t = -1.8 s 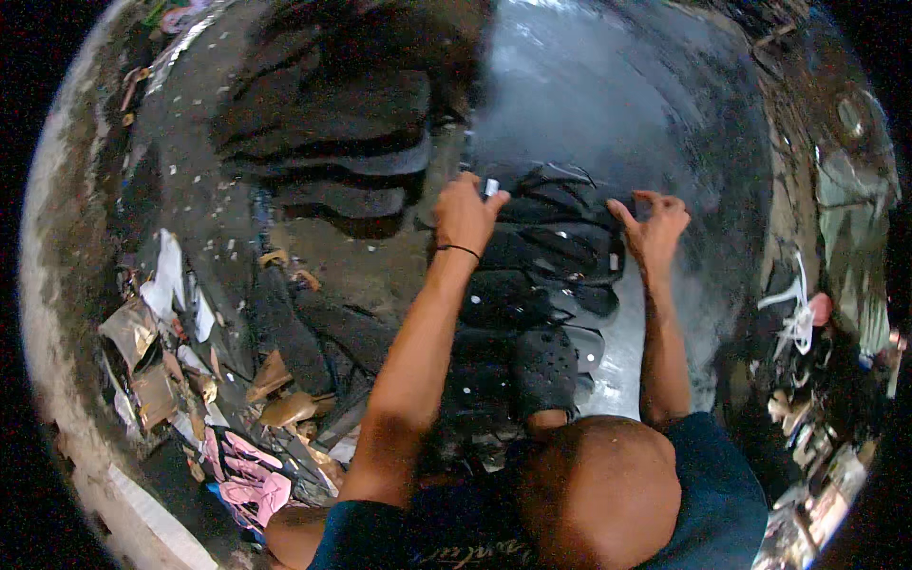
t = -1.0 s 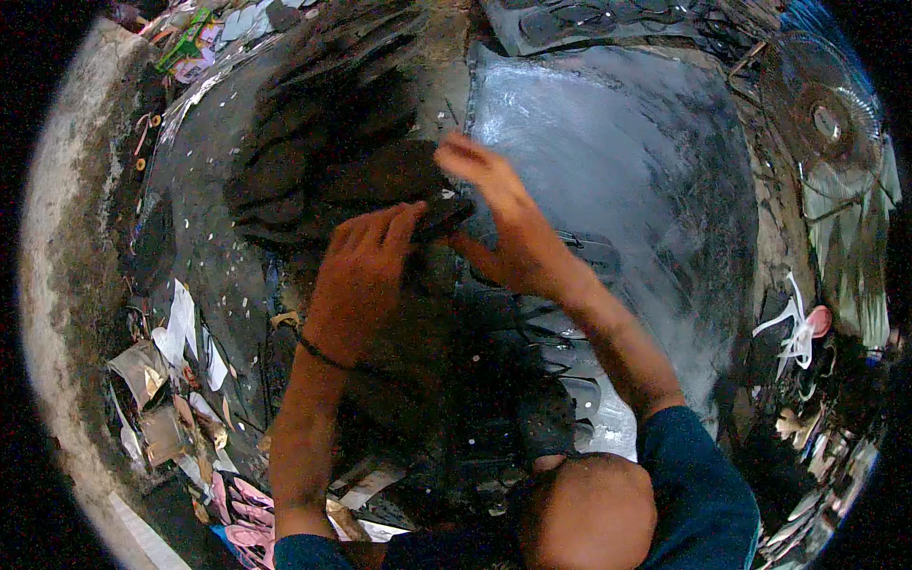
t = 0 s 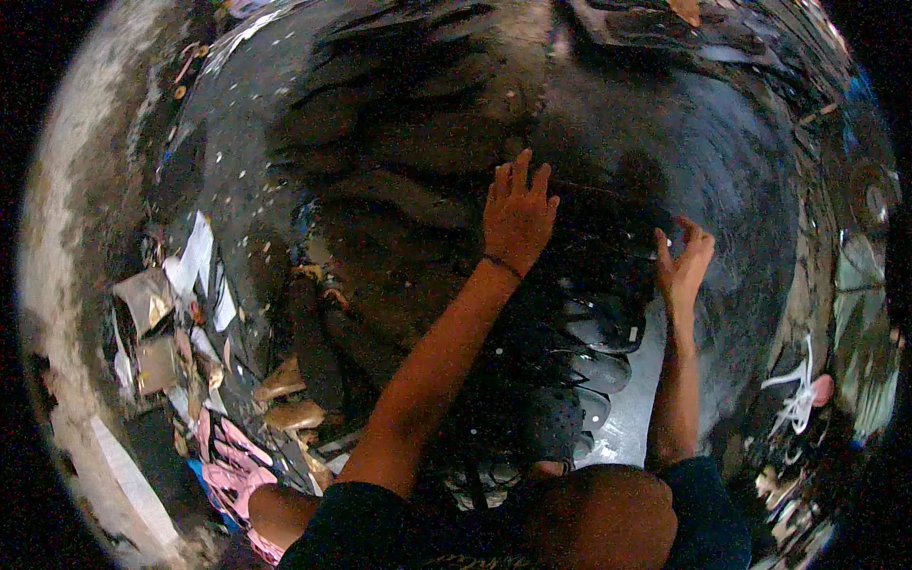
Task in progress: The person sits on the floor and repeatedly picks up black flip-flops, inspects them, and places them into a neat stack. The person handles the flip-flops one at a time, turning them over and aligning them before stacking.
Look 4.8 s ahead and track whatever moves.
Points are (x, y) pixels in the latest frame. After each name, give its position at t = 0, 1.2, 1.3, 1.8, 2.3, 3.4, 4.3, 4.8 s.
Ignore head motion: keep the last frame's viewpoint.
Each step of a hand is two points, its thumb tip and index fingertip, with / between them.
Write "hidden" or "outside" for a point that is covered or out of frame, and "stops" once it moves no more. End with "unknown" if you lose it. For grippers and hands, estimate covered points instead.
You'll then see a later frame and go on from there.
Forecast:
black flip-flop: hidden (312, 240) (430, 237) (613, 171) stops
black flip-flop: (437, 152) (437, 152) (437, 152) (437, 152) (424, 151) (624, 127) stops
grey sheet with black flip-flops: (656, 28) (656, 28) (656, 28) (656, 28) (656, 28) (656, 28) (656, 28) outside
left hand: (548, 201)/(536, 167) (240, 300)/(223, 280) (316, 260)/(300, 234) (565, 160)/(539, 144) (495, 200)/(492, 132) (568, 113)/(543, 100) (518, 315)/(504, 258) (533, 239)/(515, 211)
right hand: (654, 231)/(672, 220) (475, 250)/(489, 170) (522, 274)/(521, 205) (670, 180)/(685, 175) (648, 195)/(669, 176) (669, 144)/(680, 150) (643, 95)/(646, 102) outside

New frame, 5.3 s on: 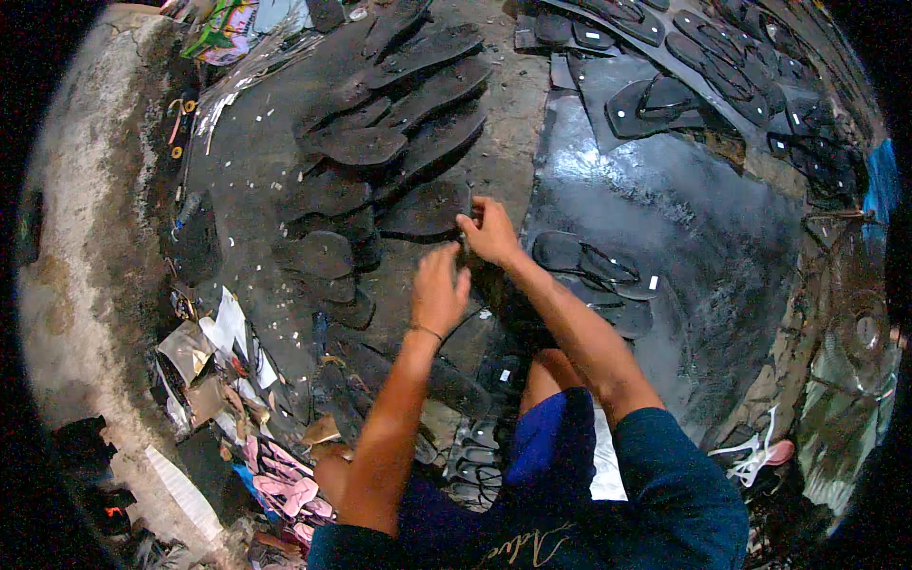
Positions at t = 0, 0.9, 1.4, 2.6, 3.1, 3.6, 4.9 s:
black flip-flop: hidden hidden (424, 363) (534, 283) (534, 298) (564, 306) (600, 220)
left hand: (455, 282)/(443, 255) (482, 398)/(465, 381) (469, 431)/(441, 390) (482, 271)/(478, 258) (468, 297)/(467, 283) (516, 318)/(516, 275) (457, 273)/(460, 270)
right hand: (449, 219)/(463, 206) (357, 271)/(367, 265) (448, 380)/(457, 353) (601, 217)/(618, 180) (641, 249)/(652, 228) (624, 335)/(615, 325) (660, 231)/(656, 221)

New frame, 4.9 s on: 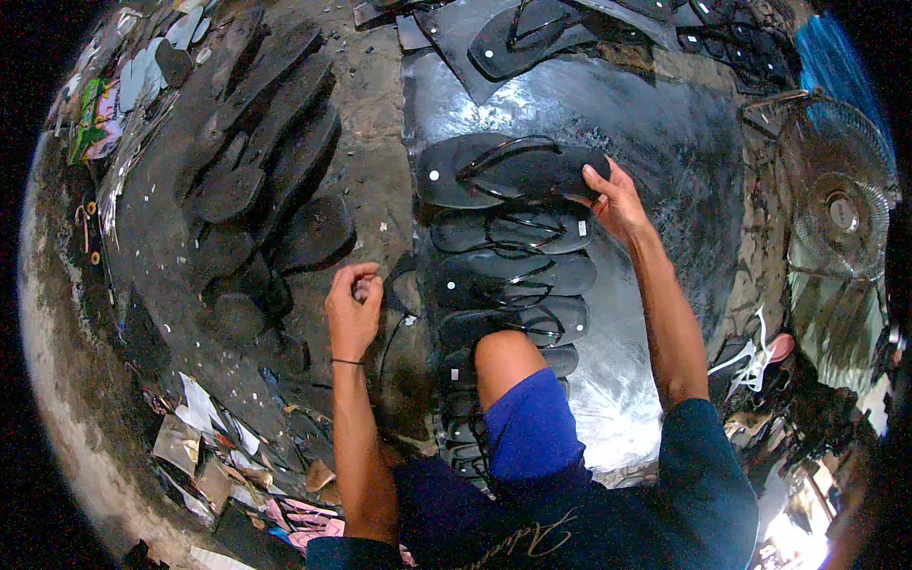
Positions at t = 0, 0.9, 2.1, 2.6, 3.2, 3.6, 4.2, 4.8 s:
black flip-flop: (228, 192) (228, 192) (228, 192) (209, 230) (490, 217) (497, 94) (508, 96) (509, 97)
left hand: (372, 277)/(374, 273) (439, 196)/(417, 190) (407, 263)/(385, 229) (181, 230)/(169, 223) (417, 257)/(418, 222) (434, 99)/(413, 101) (442, 95)/(421, 95) (451, 105)/(479, 70)
right hand: (587, 165)/(579, 155) (571, 180)/(590, 169) (471, 64)/(472, 38) (306, 218)/(287, 179) (568, 193)/(566, 178) (569, 91)/(582, 87) (572, 103)/(587, 104) (515, 56)/(536, 24)

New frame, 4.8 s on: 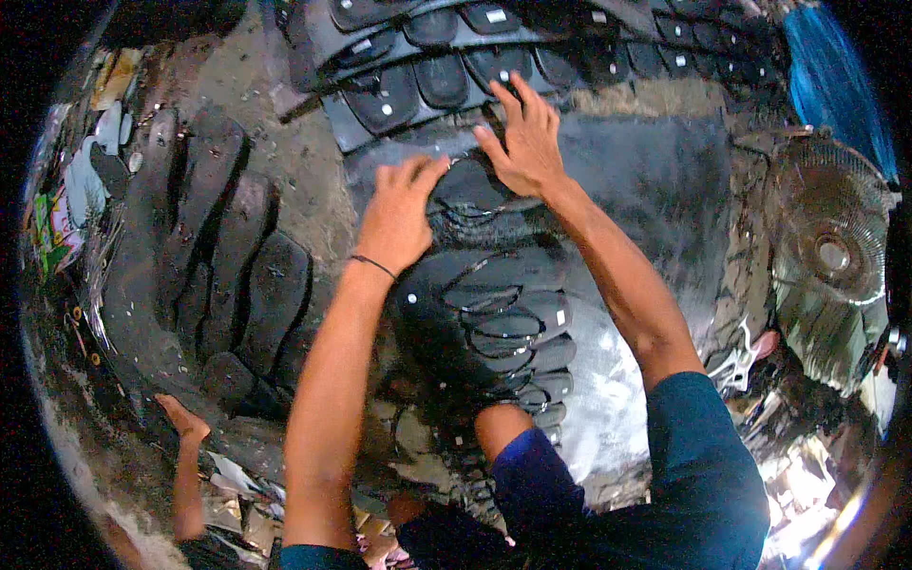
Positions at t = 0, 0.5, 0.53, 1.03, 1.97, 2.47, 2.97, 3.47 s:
black flip-flop: hidden hidden hidden hidden (345, 429) (354, 433) (396, 531) outside
left hand: (410, 205)/(435, 161) (464, 221)/(474, 206) (467, 227)/(477, 213) (466, 194)/(435, 149) (412, 566)/(409, 560) (407, 493)/(394, 487) (420, 531)/(415, 548) outside
right hand: (476, 129)/(497, 81) (494, 121)/(498, 115) (497, 125)/(501, 121) (486, 153)/(494, 101) (381, 416)/(373, 402) (383, 439)/(388, 426) (418, 538)/(408, 521) outside

